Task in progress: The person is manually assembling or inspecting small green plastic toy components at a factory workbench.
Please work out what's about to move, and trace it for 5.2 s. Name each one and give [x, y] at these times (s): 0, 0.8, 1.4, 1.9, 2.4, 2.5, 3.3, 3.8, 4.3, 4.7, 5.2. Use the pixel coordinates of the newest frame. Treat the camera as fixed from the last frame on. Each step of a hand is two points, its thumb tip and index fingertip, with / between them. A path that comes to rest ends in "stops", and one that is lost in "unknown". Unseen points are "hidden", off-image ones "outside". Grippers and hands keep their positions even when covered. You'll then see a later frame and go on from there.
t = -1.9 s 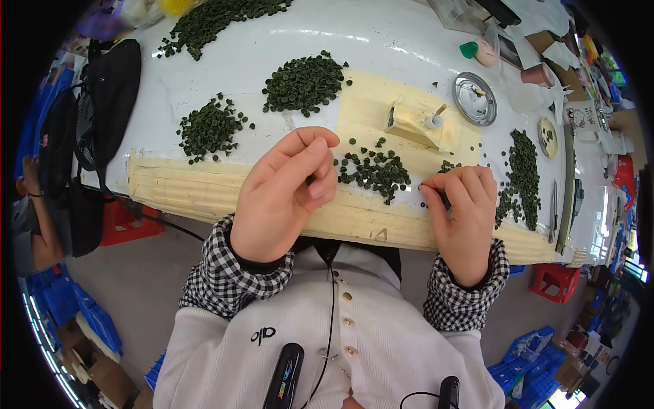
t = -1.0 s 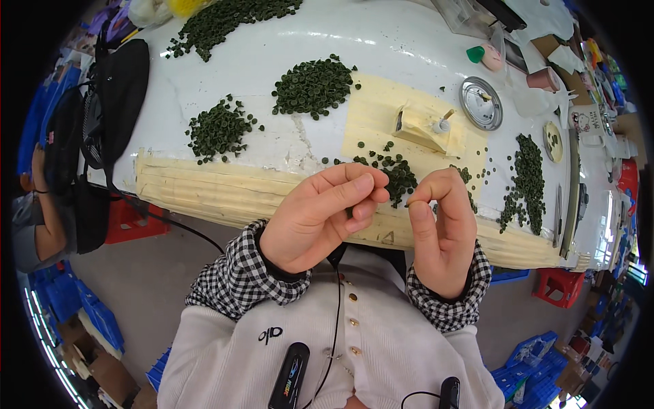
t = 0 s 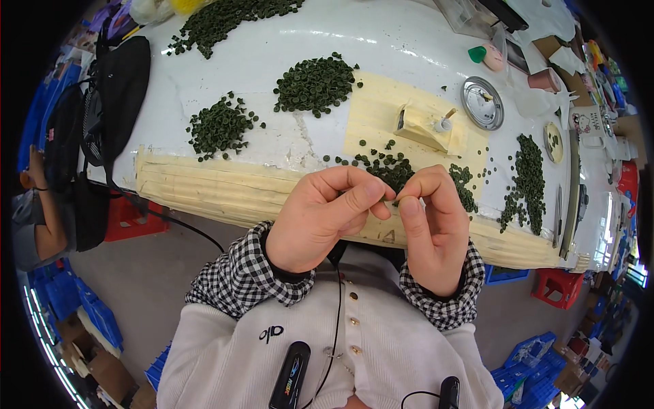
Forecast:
left hand: [369, 182]/[383, 195] [379, 185]/[385, 205] [380, 203]/[391, 197] [378, 207]/[389, 198] [382, 199]/[389, 197] [382, 198]/[388, 198] [379, 209]/[384, 202] [378, 213]/[381, 206] [372, 207]/[377, 197] [362, 192]/[375, 174] [354, 182]/[352, 173]
right hand: [401, 200]/[404, 197] [391, 205]/[398, 199] [399, 195]/[406, 192] [397, 198]/[404, 192] [401, 199]/[404, 191] [401, 199]/[405, 191] [400, 199]/[401, 191] [398, 202]/[396, 192] [403, 199]/[402, 185] [421, 196]/[422, 184] [445, 213]/[454, 208]

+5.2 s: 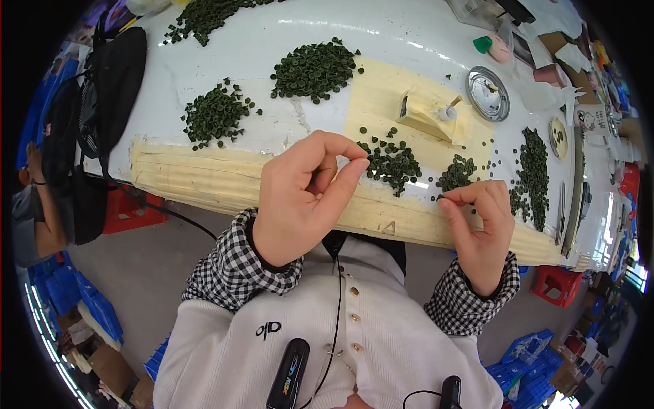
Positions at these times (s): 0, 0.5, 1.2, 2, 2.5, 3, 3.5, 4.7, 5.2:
handful of small green plastic pieces: hidden [320, 177] hidden hidden hidden [352, 188] [355, 183] [351, 184] [346, 183]
left hand: [354, 171]/[352, 161] [322, 139]/[348, 138] [329, 148]/[354, 149] [334, 163]/[350, 153] [348, 176]/[368, 162] [382, 190]/[395, 179] [392, 181]/[398, 167] [389, 183]/[397, 175] [381, 182]/[396, 168]
right hand: [449, 205]/[458, 201] [458, 192]/[466, 188] [436, 186]/[444, 177] [458, 183]/[462, 173] [454, 183]/[459, 179] [449, 191]/[450, 189] [410, 191]/[419, 186] [403, 194]/[413, 188] [410, 189]/[415, 184]

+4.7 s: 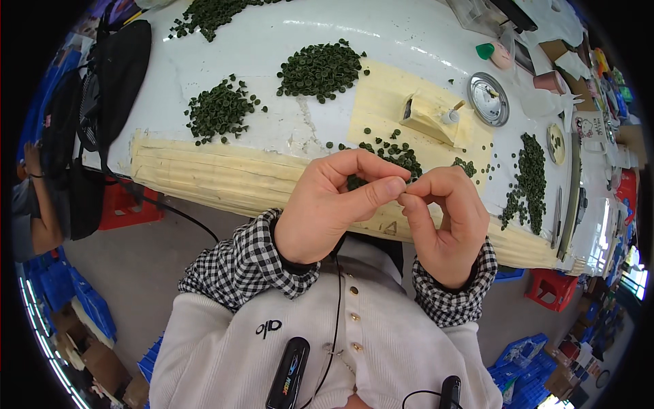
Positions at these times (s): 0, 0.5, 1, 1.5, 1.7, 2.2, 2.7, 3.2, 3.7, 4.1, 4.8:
small green plastic cone piece: [407, 183] [402, 178] [402, 185] [403, 187] [403, 184] [403, 184] [402, 188] [401, 192] stops
handful of small green plastic pieces: [355, 183] [350, 182] [351, 183] [345, 193] [345, 192] [346, 189] [345, 192] [343, 195] [342, 194] [342, 194] hidden
left hand: [393, 183]/[401, 176] [385, 182]/[400, 168] [391, 187]/[400, 175] [383, 199]/[396, 180] [385, 194]/[398, 179] [388, 194]/[389, 184] [387, 200]/[390, 189] [386, 203]/[389, 194] [387, 202]/[387, 196] [386, 198]/[388, 192] [379, 203]/[384, 189]

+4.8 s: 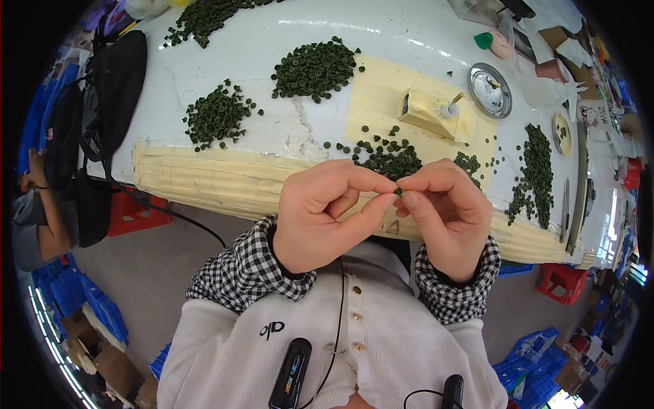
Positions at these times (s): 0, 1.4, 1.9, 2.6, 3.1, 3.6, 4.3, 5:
small green plastic cone piece: hidden hidden hidden hidden [391, 180] [401, 190] [403, 195] [401, 197]
handful of small green plastic pieces: hidden [330, 185] [342, 191] [343, 187] [343, 185] [351, 190] [351, 189] [346, 195]
left hand: [378, 202]/[383, 188] [336, 144]/[365, 141] [353, 151]/[385, 145] [360, 164]/[390, 158] [376, 181]/[395, 169] [386, 189]/[400, 182] [391, 195]/[398, 186] [386, 201]/[392, 196]
right hand: [406, 197]/[406, 184] [426, 189]/[432, 173] [421, 193]/[421, 179] [425, 196]/[426, 182] [415, 198]/[422, 184] [408, 193]/[418, 184] [406, 208]/[415, 196] [409, 205]/[411, 190]

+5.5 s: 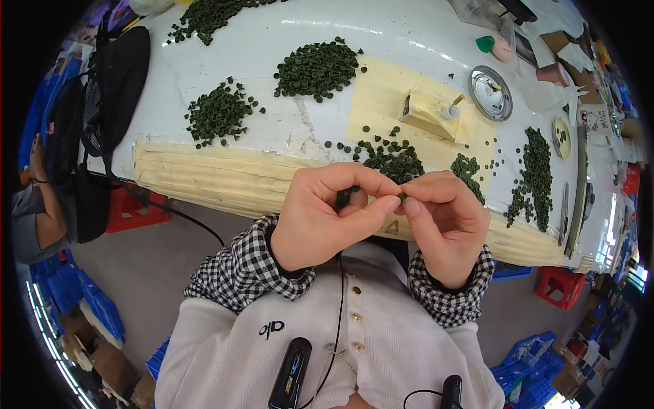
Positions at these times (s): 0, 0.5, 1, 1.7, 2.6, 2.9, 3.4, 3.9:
left hand: [387, 207]/[391, 196] [389, 207]/[394, 198] [366, 167]/[365, 155] [335, 147]/[365, 150] [372, 186]/[391, 173] [381, 195]/[393, 178] [384, 203]/[390, 184] [384, 202]/[391, 189]
right hand: [410, 206]/[408, 192] [406, 208]/[408, 194] [457, 189]/[462, 183] [453, 183]/[459, 177] [432, 197]/[436, 188] [416, 202]/[424, 193] [410, 204]/[417, 193] [403, 202]/[411, 188]

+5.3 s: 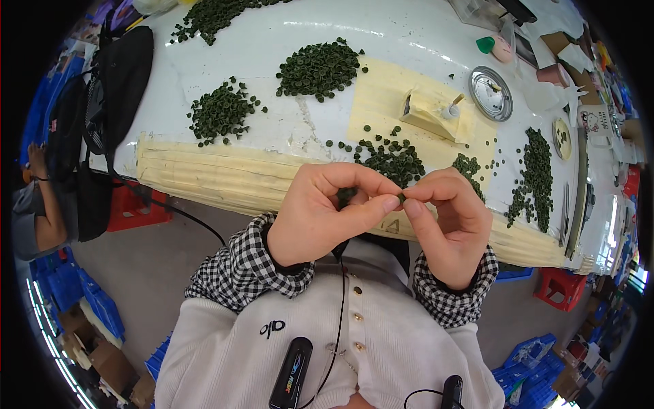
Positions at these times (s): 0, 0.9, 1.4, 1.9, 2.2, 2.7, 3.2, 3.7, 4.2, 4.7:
handful of small green plastic pieces: [345, 195] [345, 195] hidden hidden hidden [332, 179] [314, 169] [324, 178] [335, 189] [346, 200]
left hand: [387, 206]/[393, 199] [382, 206]/[386, 203] [375, 207]/[384, 196] [376, 199]/[395, 187] [360, 166]/[367, 157] [334, 147]/[354, 127] [310, 138]/[338, 151] [320, 140]/[353, 138] [330, 152]/[353, 170] [351, 158]/[381, 161]
right hand: [413, 204]/[413, 194] [406, 205]/[408, 194] [408, 203]/[410, 189] [413, 202]/[415, 190] [469, 186]/[476, 179] [449, 187]/[455, 182] [446, 184]/[454, 179] [461, 185]/[470, 182] [456, 176]/[461, 172] [425, 188]/[432, 186]

